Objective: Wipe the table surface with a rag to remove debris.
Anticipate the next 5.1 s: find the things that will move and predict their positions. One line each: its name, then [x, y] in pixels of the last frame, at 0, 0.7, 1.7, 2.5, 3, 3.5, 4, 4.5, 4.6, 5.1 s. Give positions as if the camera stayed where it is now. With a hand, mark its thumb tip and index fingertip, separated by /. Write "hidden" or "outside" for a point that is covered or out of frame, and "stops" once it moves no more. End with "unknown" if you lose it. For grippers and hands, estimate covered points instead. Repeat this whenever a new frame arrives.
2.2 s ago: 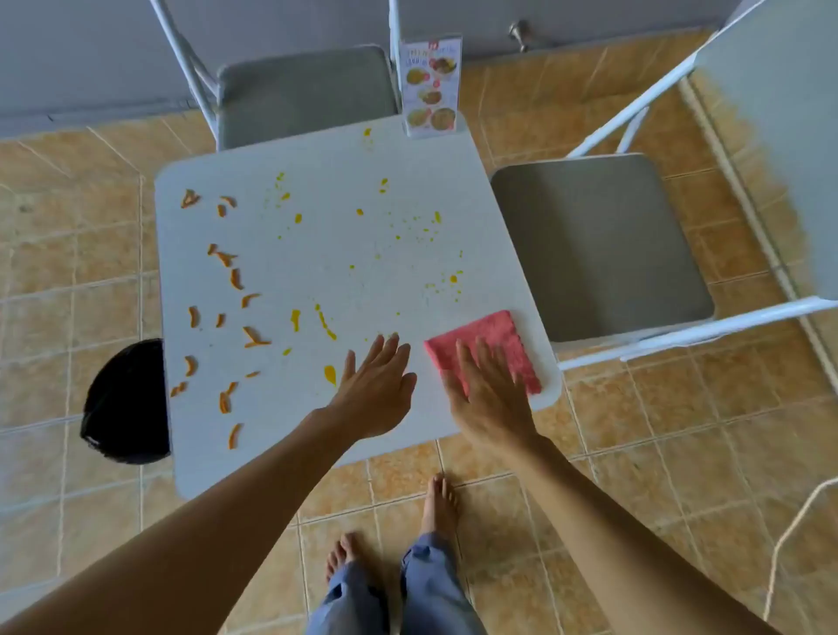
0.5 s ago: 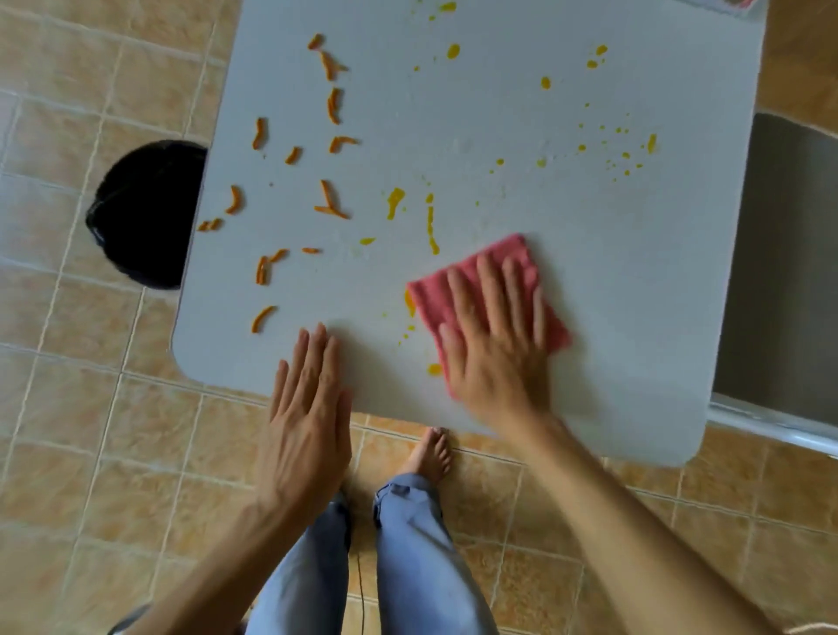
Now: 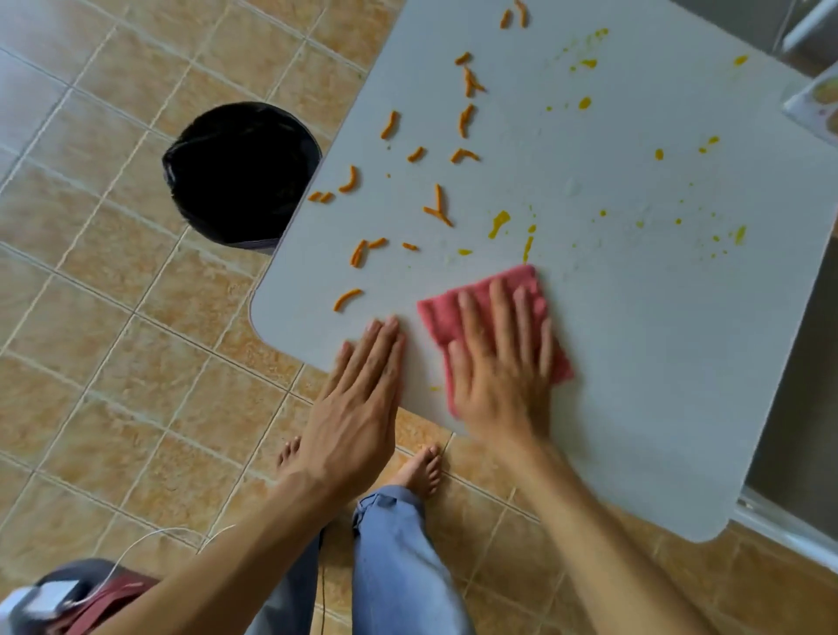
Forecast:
pink cleaning rag: [495, 340] [465, 382] [385, 309] [540, 290] [480, 213] [568, 215] [561, 313] [651, 263] [696, 317] [650, 459]
bunch of orange snack stick debris: [412, 177] [412, 177] [412, 177] [412, 177] [428, 135] stops
left hand: [386, 391]/[394, 334] [308, 340]/[288, 289] [304, 345]/[292, 288] [417, 267]/[401, 221] [419, 267]/[404, 220] [421, 264]/[404, 215] [476, 285]/[473, 234] [568, 228]/[551, 183] [570, 226]/[554, 182] [567, 226]/[559, 178]
right hand: [457, 343]/[472, 295] [429, 374]/[463, 338] [347, 326]/[358, 272] [504, 274]/[533, 243] [457, 222]/[453, 181] [536, 209]/[552, 171] [528, 316]/[533, 270] [618, 257]/[638, 217] [676, 307]/[703, 277] [618, 452]/[642, 414]

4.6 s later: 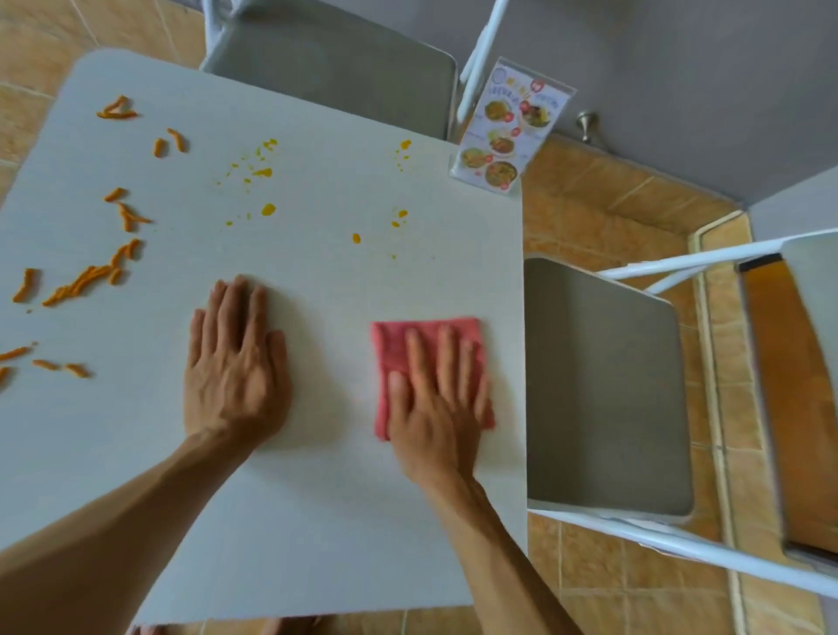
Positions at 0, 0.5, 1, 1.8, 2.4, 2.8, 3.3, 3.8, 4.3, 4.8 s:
pink cleaning rag: [432, 376] [431, 538] [347, 488] [452, 411] [489, 294] [420, 245] [398, 147] [395, 153] [385, 167] [284, 149]
left hand: [272, 335]/[249, 293] [271, 335]/[251, 289] [264, 338]/[244, 290] [273, 336]/[250, 289] [321, 279]/[299, 239] [323, 277]/[300, 240] [320, 277]/[298, 239] [319, 277]/[297, 237] [269, 297]/[246, 255] [191, 330]/[147, 293]
right hand: [408, 375]/[427, 337] [394, 549]/[413, 491] [292, 495]/[319, 443] [412, 406]/[432, 366] [463, 285]/[476, 259] [396, 246]/[402, 216] [371, 135]/[389, 114] [362, 147]/[379, 118] [353, 154]/[370, 127] [243, 150]/[269, 116]

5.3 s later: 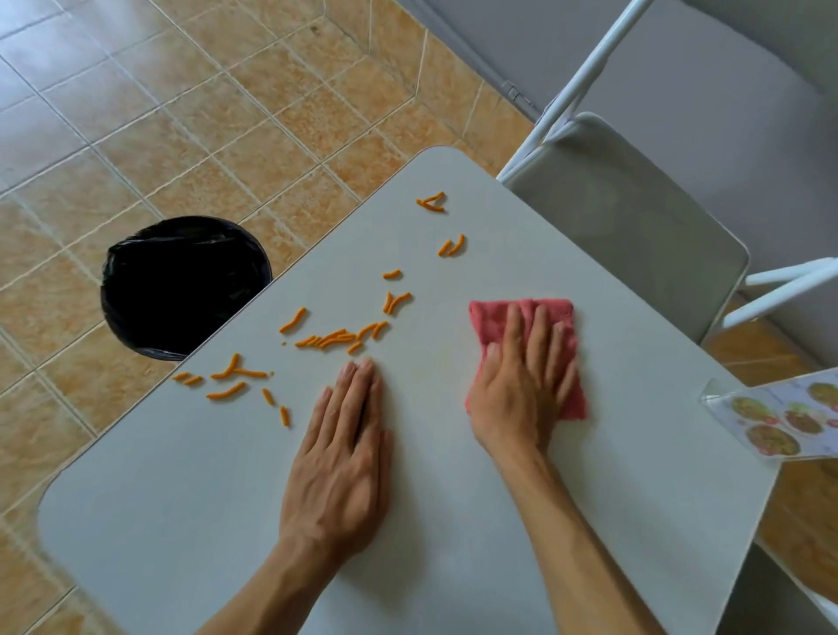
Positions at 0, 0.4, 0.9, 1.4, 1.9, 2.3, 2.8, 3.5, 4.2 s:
pink cleaning rag: [526, 359] [543, 470] [505, 546] [382, 486] [345, 502] [308, 493] [427, 519] [531, 255] [388, 258]
left hand: [379, 432]/[365, 376] [380, 430]/[366, 376] [308, 491]/[314, 427] [218, 504]/[203, 442] [219, 504]/[203, 442] [231, 504]/[207, 439] [221, 511]/[218, 439] [401, 418]/[405, 366] [399, 417]/[407, 364]
right hand: [495, 349]/[519, 317] [512, 470]/[532, 420] [450, 540]/[487, 488] [333, 495]/[359, 438] [298, 498]/[346, 455] [254, 506]/[269, 442] [380, 526]/[407, 464] [502, 240]/[516, 209] [359, 273]/[345, 239]

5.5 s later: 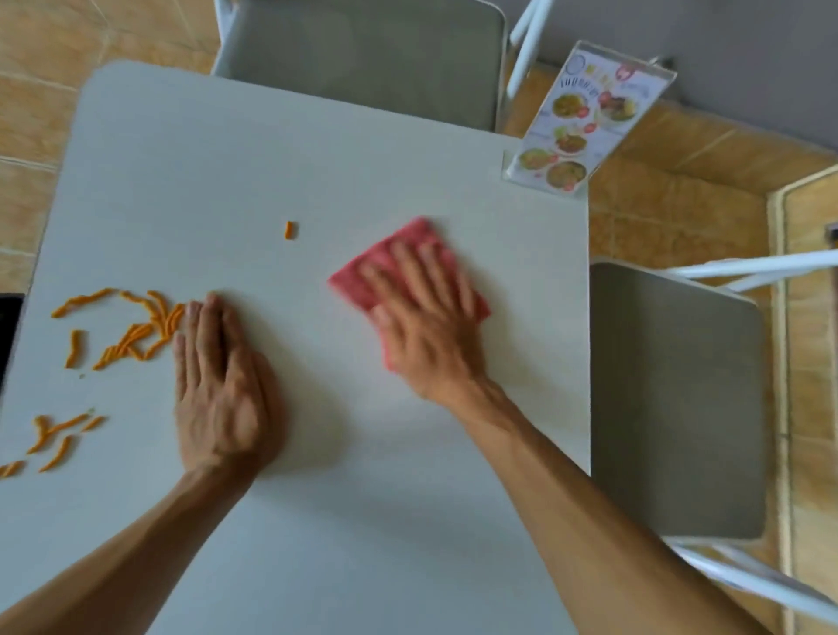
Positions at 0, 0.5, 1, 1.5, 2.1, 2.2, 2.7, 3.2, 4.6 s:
pink cleaning rag: [409, 292] [352, 226] [390, 282] [383, 355] [406, 485] [512, 501] [499, 565] [406, 525] [147, 492]
left hand: [247, 358]/[216, 311] [242, 369]/[216, 322] [207, 427]/[200, 374] [211, 427]/[198, 373] [222, 438]/[202, 378] [237, 471]/[220, 406] [241, 530]/[224, 460] [220, 527]/[216, 465] outside
right hand: [384, 308]/[379, 268] [301, 225]/[311, 181] [337, 281]/[366, 246] [313, 372]/[348, 323] [374, 522]/[379, 468] [481, 526]/[505, 478] [471, 596]/[502, 548] [349, 549]/[367, 496] [30, 518]/[82, 455]

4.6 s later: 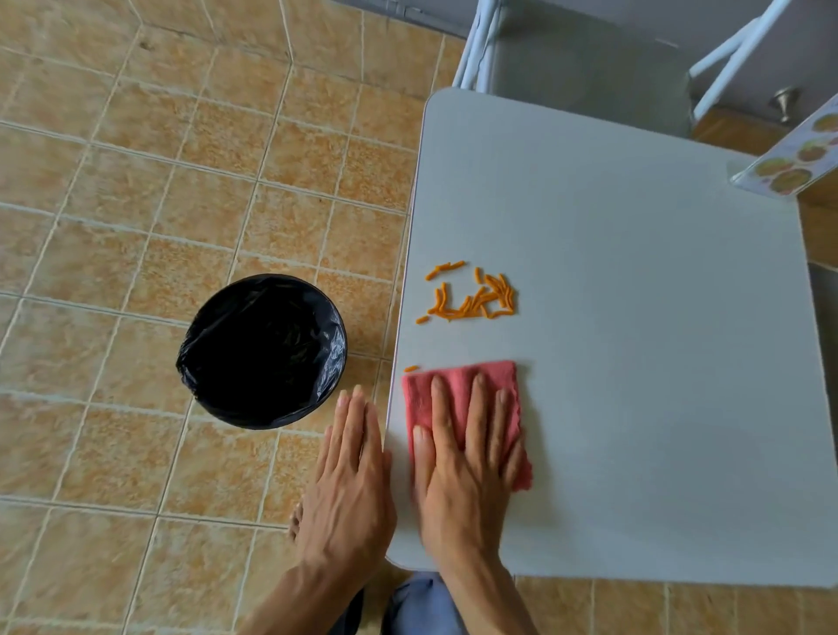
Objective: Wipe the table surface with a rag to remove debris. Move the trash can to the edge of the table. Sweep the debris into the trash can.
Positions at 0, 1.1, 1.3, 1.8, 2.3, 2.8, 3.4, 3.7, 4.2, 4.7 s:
pink cleaning rag: [465, 428] [569, 393] [574, 393] [579, 405] [579, 405] [579, 405] [579, 405] [579, 405] [576, 397] [531, 300]
round trash can with black liner: [262, 351] [262, 351] [262, 351] [262, 351] [262, 351] [257, 345] [244, 349] [249, 335] [348, 336] [370, 346]
left hand: [375, 453]/[361, 404] [450, 433]/[457, 376] [437, 394]/[430, 341] [218, 341]/[205, 300] [179, 371]/[173, 336] [198, 356]/[187, 308] [157, 353]/[162, 284] [162, 352]/[166, 272] [274, 351]/[275, 278] [306, 365]/[306, 290]
right hand: [424, 432]/[448, 386] [544, 380]/[566, 348] [541, 372]/[564, 339] [269, 348]/[284, 281] [290, 345]/[313, 305] [297, 333]/[309, 298] [331, 365]/[327, 293] [310, 319]/[324, 277] [565, 375]/[576, 341] [516, 269]/[535, 246]

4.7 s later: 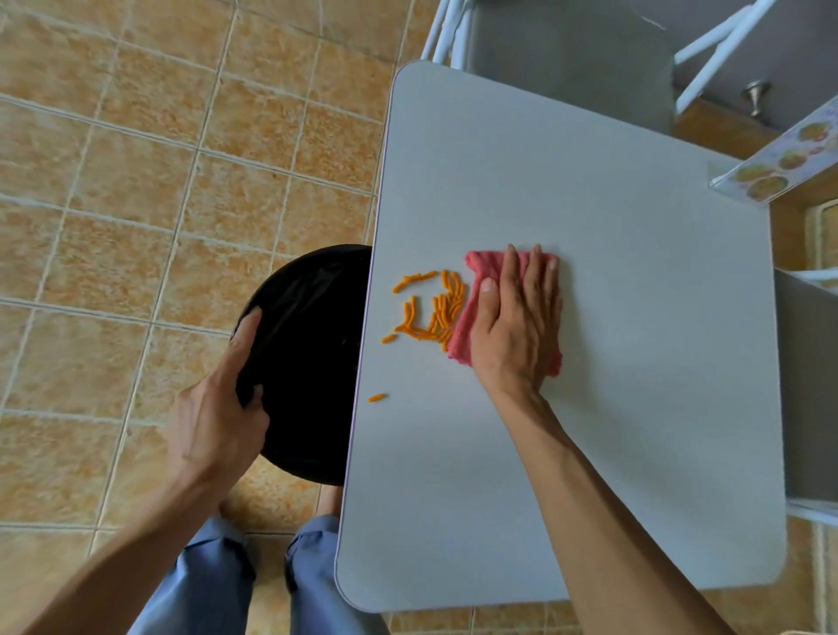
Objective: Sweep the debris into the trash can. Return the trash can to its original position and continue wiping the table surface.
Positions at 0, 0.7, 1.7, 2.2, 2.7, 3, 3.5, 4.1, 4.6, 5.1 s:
pink cleaning rag: [507, 312] [431, 324] [447, 370] [441, 335] [445, 337] [445, 337] [445, 337] [445, 337] [473, 262] [462, 187]
round trash can with black liner: [330, 364] [315, 374] [295, 396] [250, 390] [166, 362] [168, 342] [193, 319] [193, 328] stops
bunch of orange snack stick debris: [431, 310] [311, 368] [283, 387] [239, 382] [164, 365] [165, 349] [189, 325] [211, 323] [232, 321] [232, 321]
left hand: [255, 389]/[252, 305] [234, 401]/[224, 316] [199, 430]/[180, 345] [143, 432]/[112, 341] [50, 423]/outside [69, 408]/[61, 346] [117, 359]/[93, 293] [178, 334]/[187, 293] [359, 325]/[362, 271] [400, 343]/[383, 289]
right hand: [493, 281]/[514, 254] [412, 295]/[414, 272] [434, 344]/[446, 320] [399, 309]/[438, 261] [281, 339]/[275, 283] [284, 353]/[263, 277] [288, 350]/[282, 288] [294, 319]/[302, 268] [446, 256]/[455, 209] [426, 171]/[438, 137]

